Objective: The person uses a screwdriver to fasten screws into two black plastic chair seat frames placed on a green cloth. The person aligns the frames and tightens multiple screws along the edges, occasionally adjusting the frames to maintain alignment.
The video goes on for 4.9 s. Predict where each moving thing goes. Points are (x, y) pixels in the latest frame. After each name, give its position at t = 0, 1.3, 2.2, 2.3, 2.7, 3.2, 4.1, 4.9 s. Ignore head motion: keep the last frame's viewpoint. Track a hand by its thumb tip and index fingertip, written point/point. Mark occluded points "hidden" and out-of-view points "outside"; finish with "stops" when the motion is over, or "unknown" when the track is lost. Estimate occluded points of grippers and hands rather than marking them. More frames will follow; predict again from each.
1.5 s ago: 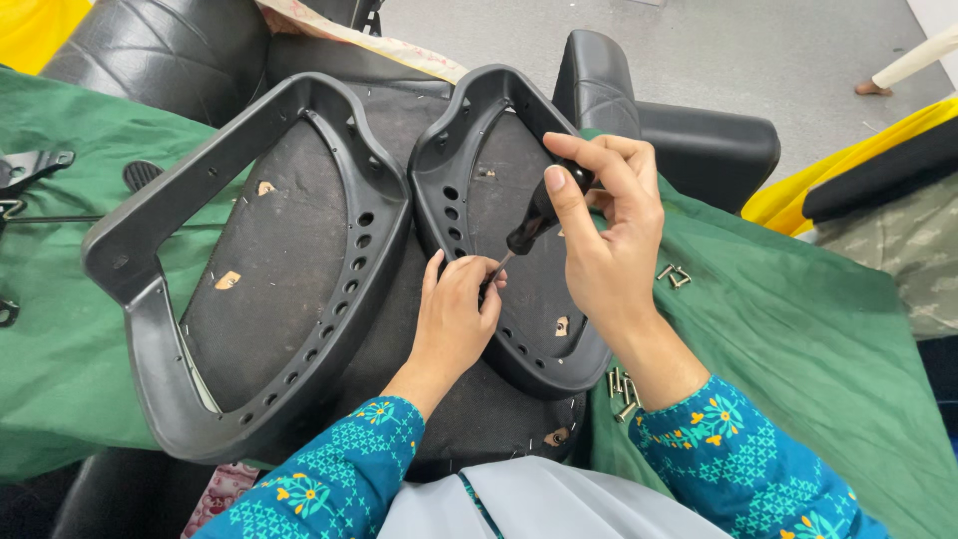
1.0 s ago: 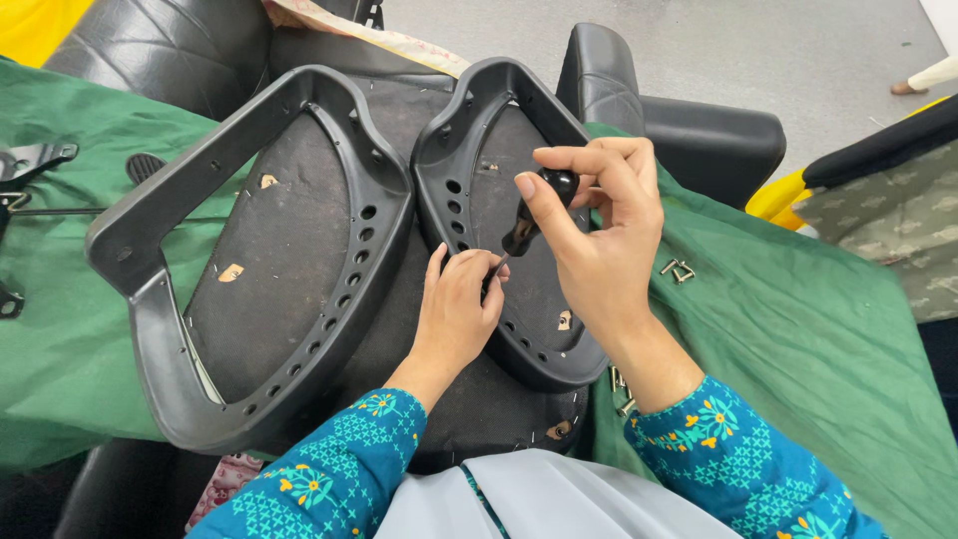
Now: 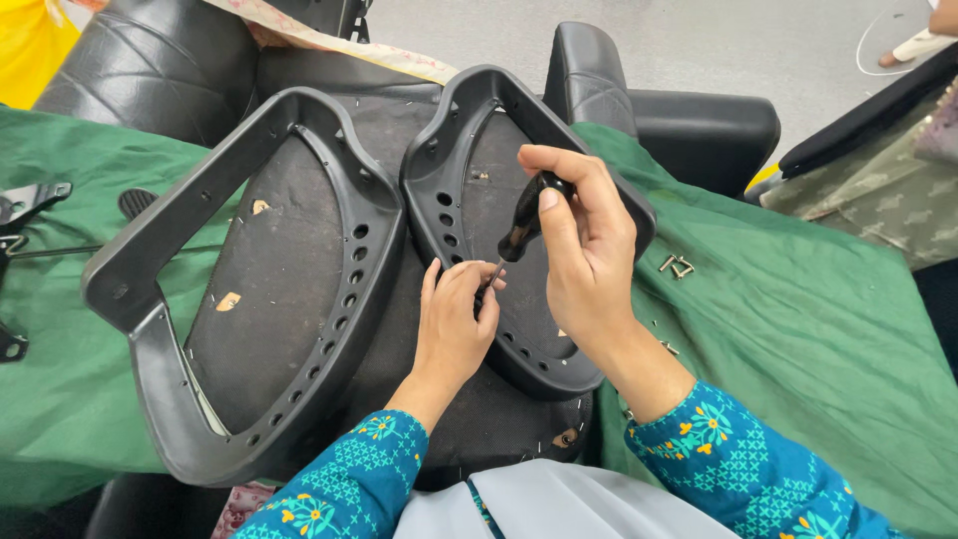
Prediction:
right hand: (546, 190)/(530, 155) (544, 185)/(555, 165) (561, 199)/(559, 170) (556, 183)/(544, 154) (558, 190)/(554, 169) (538, 195)/(540, 176) (533, 200)/(554, 181) (533, 194)/(538, 175)

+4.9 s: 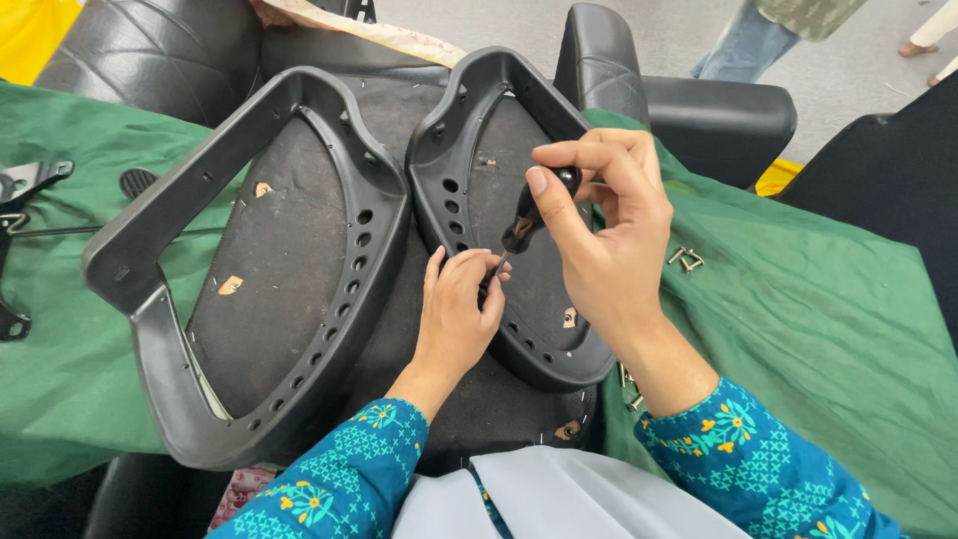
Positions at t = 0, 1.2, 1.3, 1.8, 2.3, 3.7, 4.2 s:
right hand: (539, 177)/(544, 158) (555, 174)/(566, 165) (553, 171)/(563, 166) (546, 185)/(558, 162) (568, 177)/(563, 142) (531, 184)/(547, 173) (518, 185)/(527, 164)

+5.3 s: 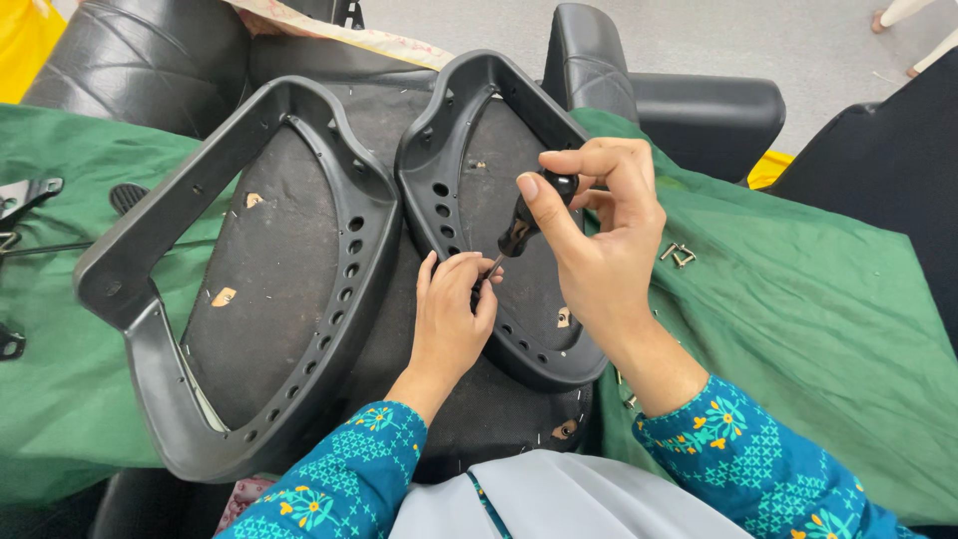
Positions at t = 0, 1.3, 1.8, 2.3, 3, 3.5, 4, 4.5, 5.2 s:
right hand: (526, 182)/(549, 163) (556, 183)/(554, 155) (547, 184)/(553, 147) (540, 192)/(550, 164) (548, 191)/(569, 166) (563, 185)/(554, 157) (554, 185)/(556, 151) (560, 184)/(562, 151) (571, 183)/(555, 154)

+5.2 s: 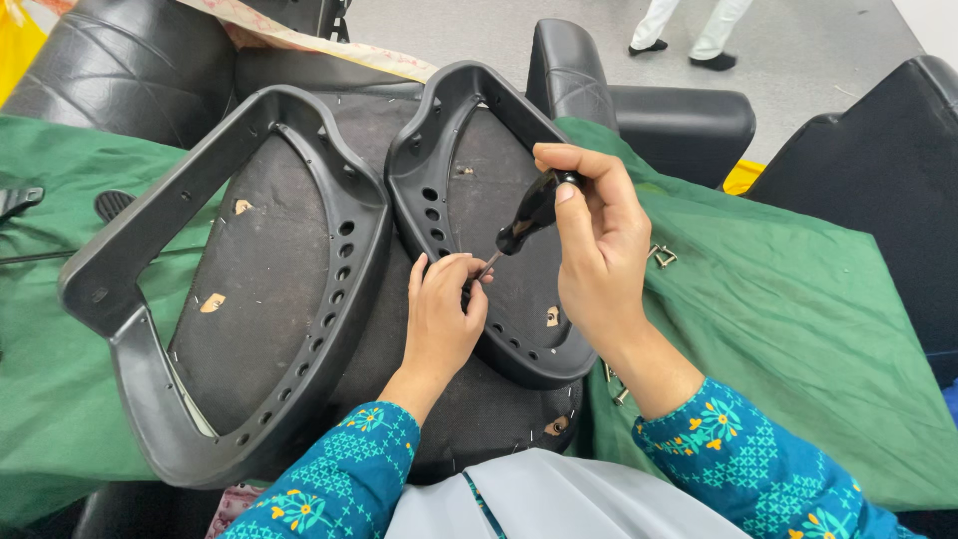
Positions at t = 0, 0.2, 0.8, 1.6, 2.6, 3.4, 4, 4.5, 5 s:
black-handled screwdriver: (521, 225) (518, 225) (511, 227) (520, 230) (497, 237) (572, 218) (533, 254) (543, 266) (545, 267)
left hand: (477, 284)/(485, 274) (478, 284)/(484, 275) (483, 285)/(483, 269) (479, 278)/(478, 275) (481, 281)/(479, 266) (493, 292)/(475, 246) (488, 269)/(474, 238) (491, 214)/(468, 190) (475, 205)/(472, 190)
right hand: (563, 184)/(547, 156) (521, 192)/(537, 161) (508, 205)/(532, 168) (532, 190)/(536, 160) (502, 212)/(505, 182) (588, 197)/(614, 179) (567, 271)/(566, 263) (584, 287)/(580, 279) (589, 289)/(584, 282)

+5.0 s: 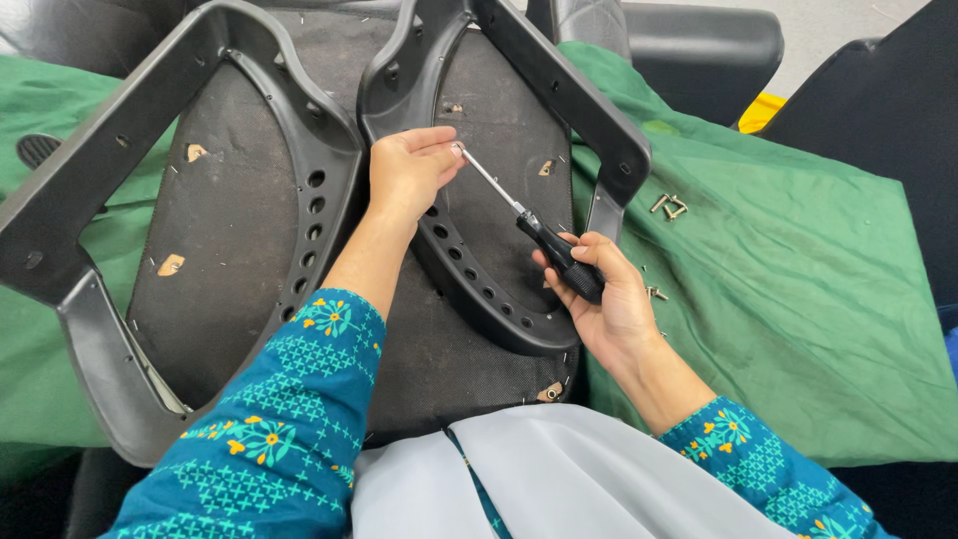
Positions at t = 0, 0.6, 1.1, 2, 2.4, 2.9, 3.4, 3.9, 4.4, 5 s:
black-handled screwdriver: (533, 226) (534, 227) (537, 225) (557, 167) outside outside outside outside outside outside
small dark screw: (458, 145) (455, 146) (457, 145) (489, 183) stops
left hand: (455, 152)/(451, 134) (448, 142)/(455, 139) (448, 142)/(453, 143) (460, 191)/(424, 131) (467, 207)/(447, 169) (467, 209)/(453, 181) (466, 208)/(457, 185) (483, 256)/(470, 238) stops
right hand: (581, 250)/(576, 242) (581, 250)/(578, 241) (584, 250)/(574, 244) (578, 192)/(588, 169) outside outside outside outside outside (485, 3)/outside

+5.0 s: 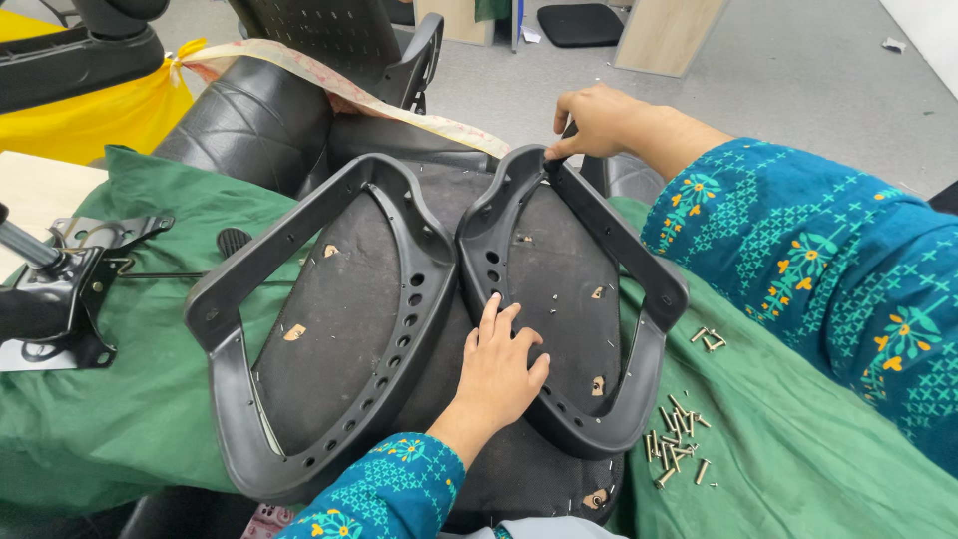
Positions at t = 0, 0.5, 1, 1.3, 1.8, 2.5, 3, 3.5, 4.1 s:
black-handled screwdriver: (560, 150) (530, 148) (529, 148) (534, 150) (535, 150) (543, 150) (533, 152) (538, 151) (546, 150)
right hand: (556, 157)/(569, 130) (520, 144)/(511, 117) (538, 149)/(521, 130) (525, 133)/(541, 133) (544, 154)/(532, 138) (546, 153)/(542, 138) (505, 118)/(515, 110) (529, 136)/(515, 127) (521, 125)/(571, 142)

